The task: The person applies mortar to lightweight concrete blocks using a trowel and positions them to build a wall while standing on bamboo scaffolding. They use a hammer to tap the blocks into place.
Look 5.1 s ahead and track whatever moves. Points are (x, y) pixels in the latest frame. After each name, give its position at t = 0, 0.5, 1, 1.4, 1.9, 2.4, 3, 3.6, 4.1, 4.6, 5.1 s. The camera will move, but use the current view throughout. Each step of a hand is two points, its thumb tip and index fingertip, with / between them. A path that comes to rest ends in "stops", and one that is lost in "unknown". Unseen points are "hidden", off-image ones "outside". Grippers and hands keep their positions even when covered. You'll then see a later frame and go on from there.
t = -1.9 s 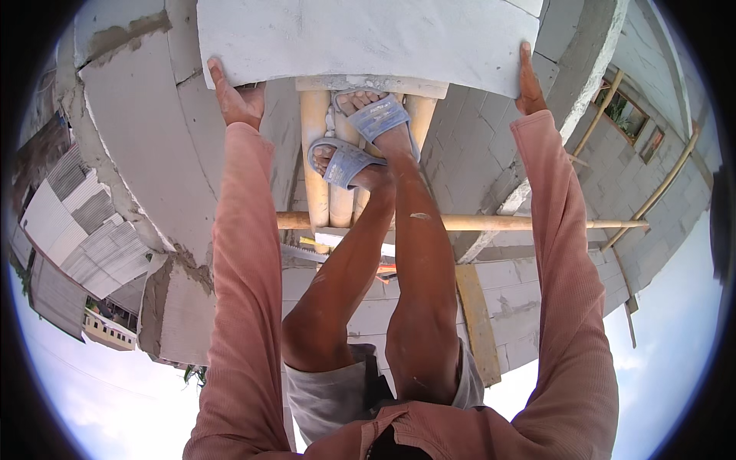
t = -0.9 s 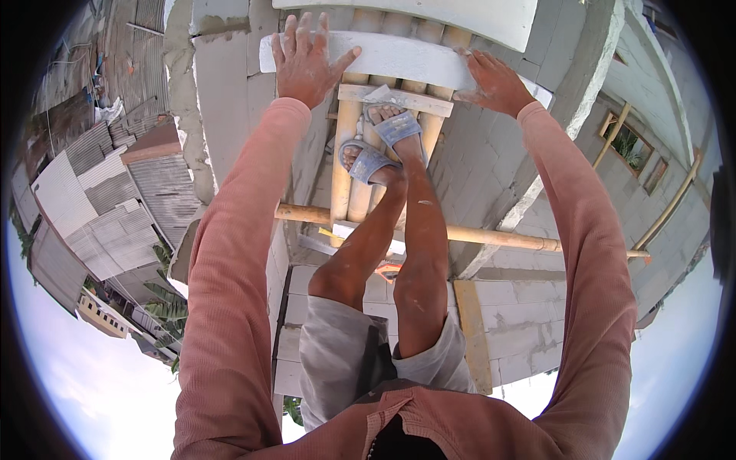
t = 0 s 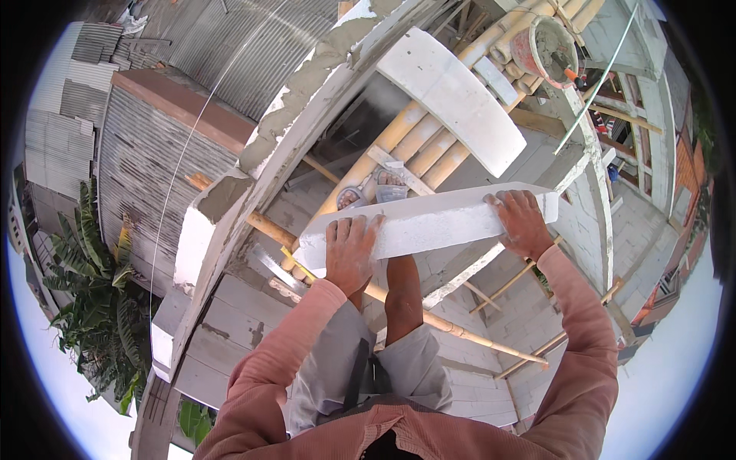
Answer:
long white concrete block: (428, 222) (404, 193) (358, 99) (334, 80) (318, 86) (288, 93) (297, 77) (313, 70) (311, 70) (265, 120) (244, 141)
left hand: (374, 251)/(381, 217) (350, 276)/(326, 237) (325, 204)/(285, 149) (314, 179)/(273, 124) (296, 162)/(269, 113) (261, 147)/(244, 110) (261, 159)/(229, 115) (262, 165)/(227, 122) (275, 156)/(236, 111) (325, 172)/(273, 158) (331, 276)/(332, 277)
right hand: (504, 231)/(490, 198) (533, 188)/(493, 139) (494, 49)/(427, 9) (451, 16)/outside (449, 8)/outside (415, 2)/outside (380, 17)/outside (369, 20)/(312, 10) (373, 16)/outside (366, 45)/(313, 17) (337, 44)/(281, 19)

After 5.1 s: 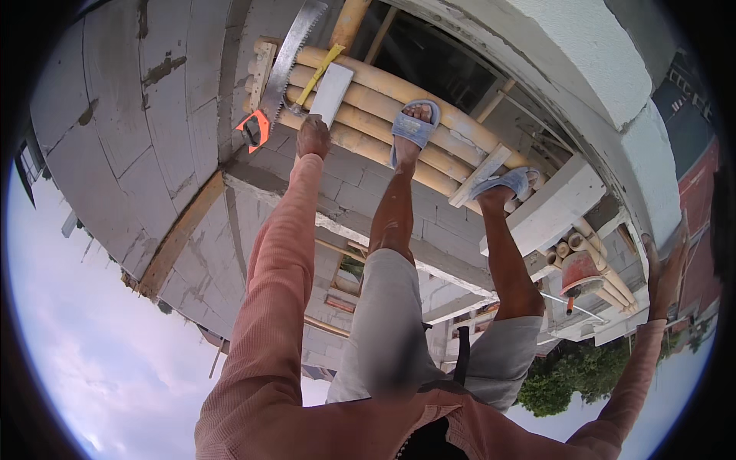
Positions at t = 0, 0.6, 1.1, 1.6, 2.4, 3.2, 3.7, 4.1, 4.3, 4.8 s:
yellow-handled claw hammer: (316, 78) (322, 73) (280, 124) (421, 262) (616, 367) (621, 300) (625, 306) (607, 307) (567, 283) (600, 290)
left hand: (321, 122)/(316, 122) (317, 88)/(311, 81) (300, 115)/(297, 112) (430, 227)/(425, 201) (561, 318)/(594, 319) (596, 141)/(653, 128) (603, 131)/(660, 118) (570, 105)/(651, 75) (562, 95)/(631, 47) (555, 89)/(604, 45)
right hand: (653, 236)/(684, 212) (663, 235)/(697, 221) (658, 234)/(692, 217) (634, 224)/(681, 203) (582, 347)/(572, 340) (623, 293)/(631, 294) (638, 282)/(636, 276) (594, 283)/(587, 286) (537, 243)/(533, 253) (544, 261)/(531, 259)

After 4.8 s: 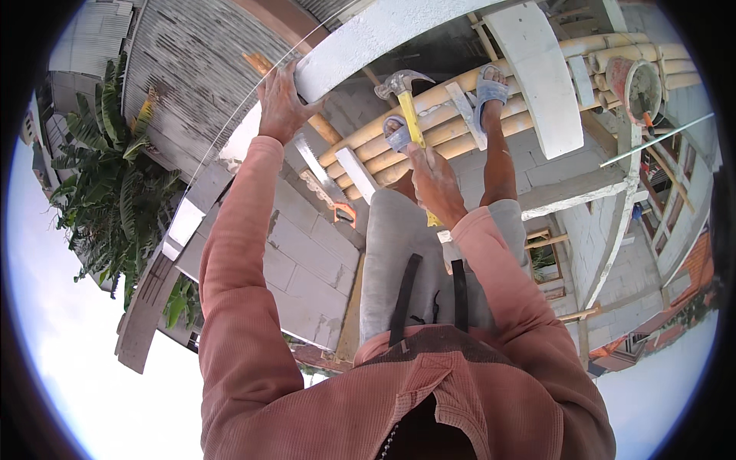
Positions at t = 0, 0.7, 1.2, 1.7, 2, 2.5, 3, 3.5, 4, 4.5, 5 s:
yellow-handled claw hammer: (414, 129) (456, 64) (636, 81) (599, 27) (587, 15) (603, 18) (618, 19) (581, 10) (570, 9) (570, 6) (564, 5)
left hand: (321, 99)/(293, 60) (313, 104)/(288, 63) (408, 90)/(381, 22) outside outside outside (496, 2)/outside (490, 0)/outside stops
right hand: (409, 153)/(417, 157) (458, 106)/(476, 101) (634, 96)/(612, 96) (616, 27)/(605, 25) (602, 11)/outside (602, 4)/outside (618, 30)/(619, 36) (584, 45)/(591, 45) (575, 39)/(577, 45) (577, 40)/(577, 45) (568, 39)/(570, 48)

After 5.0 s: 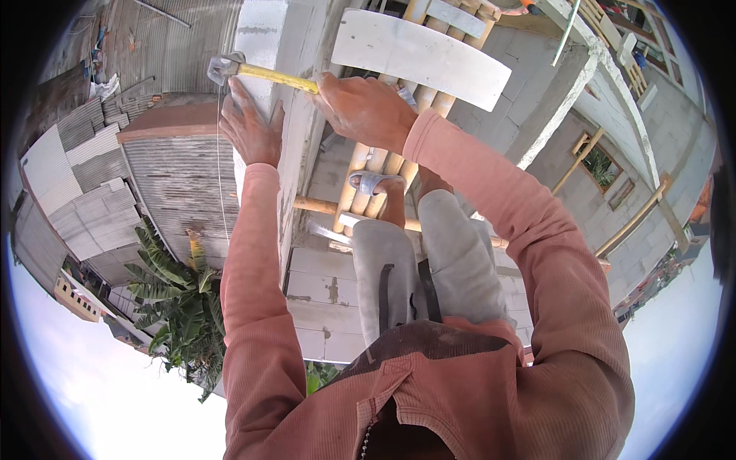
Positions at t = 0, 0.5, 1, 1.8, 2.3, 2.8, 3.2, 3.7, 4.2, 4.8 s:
yellow-handled claw hammer: (290, 80) outside outside outside outside outside outside outside (446, 8) (313, 187)
left hand: (282, 105)/(233, 81) (276, 105)/(225, 84) (283, 105)/(235, 81) (296, 134)/(249, 118) (301, 131)/(251, 113) (269, 241)/(286, 228) (262, 218)/(284, 221) (263, 227)/(268, 218) (264, 204)/(300, 185) (249, 195)/(277, 172)
right hand: (318, 103)/(335, 95) outside (341, 1)/(347, 1) outside outside outside outside outside (456, 18)/(481, 16) (319, 186)/(310, 172)

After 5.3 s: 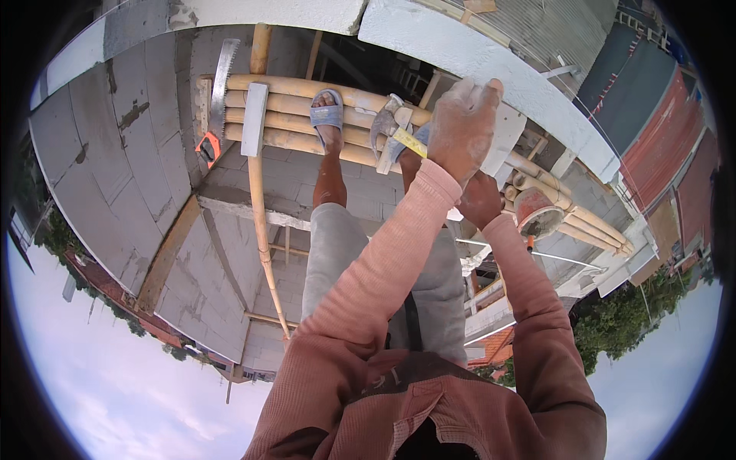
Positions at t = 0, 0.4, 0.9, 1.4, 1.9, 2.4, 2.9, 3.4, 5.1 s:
yellow-handled claw hammer: (412, 143) (450, 168) (460, 115) (445, 110) (578, 231) (573, 202) (558, 212) (465, 174) (464, 182)
left hand: (494, 90)/(478, 82) (374, 42)/outside (352, 40)/outside (335, 37)/outside (510, 114)/(566, 86) (511, 97)/(562, 78) (509, 95)/(558, 68) (509, 87)/(559, 53) (502, 88)/(547, 54)
right hand: (443, 183)/(449, 168) (443, 185)/(461, 169) (450, 138)/(466, 130) (435, 145)/(452, 140) (579, 232)/(563, 229) (585, 196)/(581, 191) (551, 209)/(532, 215) (455, 175)/(443, 184) (525, 253)/(521, 249)

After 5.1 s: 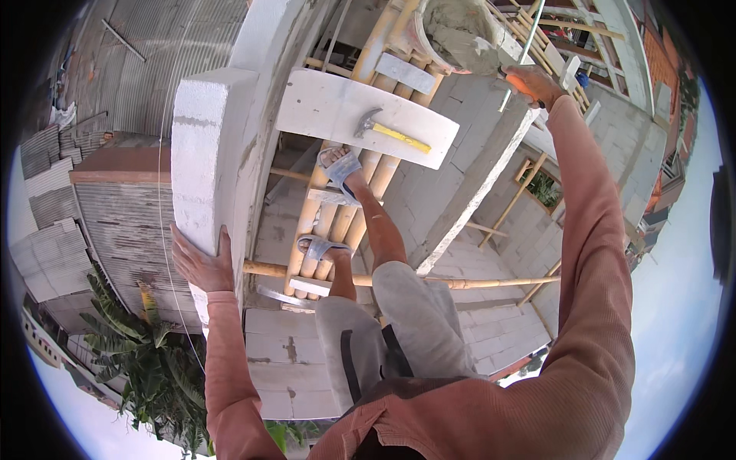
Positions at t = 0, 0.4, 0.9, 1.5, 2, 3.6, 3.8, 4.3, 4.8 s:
orange-handled trowel: (492, 64) (470, 115) (275, 301) (291, 299) (251, 334) (258, 331) (275, 326) (242, 316) (276, 312)
left hand: (223, 231)/(171, 227) (235, 233)/(179, 229) (238, 342)/(225, 348) (240, 336)/(224, 341) (239, 346)/(227, 337) (237, 351)/(225, 336) (236, 343)/(223, 336) (221, 342)/(222, 334) (241, 311)/(186, 304)
right hand: (504, 72)/(502, 69) (496, 140)/(491, 155) (306, 323)/(299, 306) (314, 325)/(310, 309) (266, 348)/(279, 348) (285, 359)/(298, 351) (281, 332)/(280, 337) (240, 328)/(238, 332) (270, 319)/(265, 319)

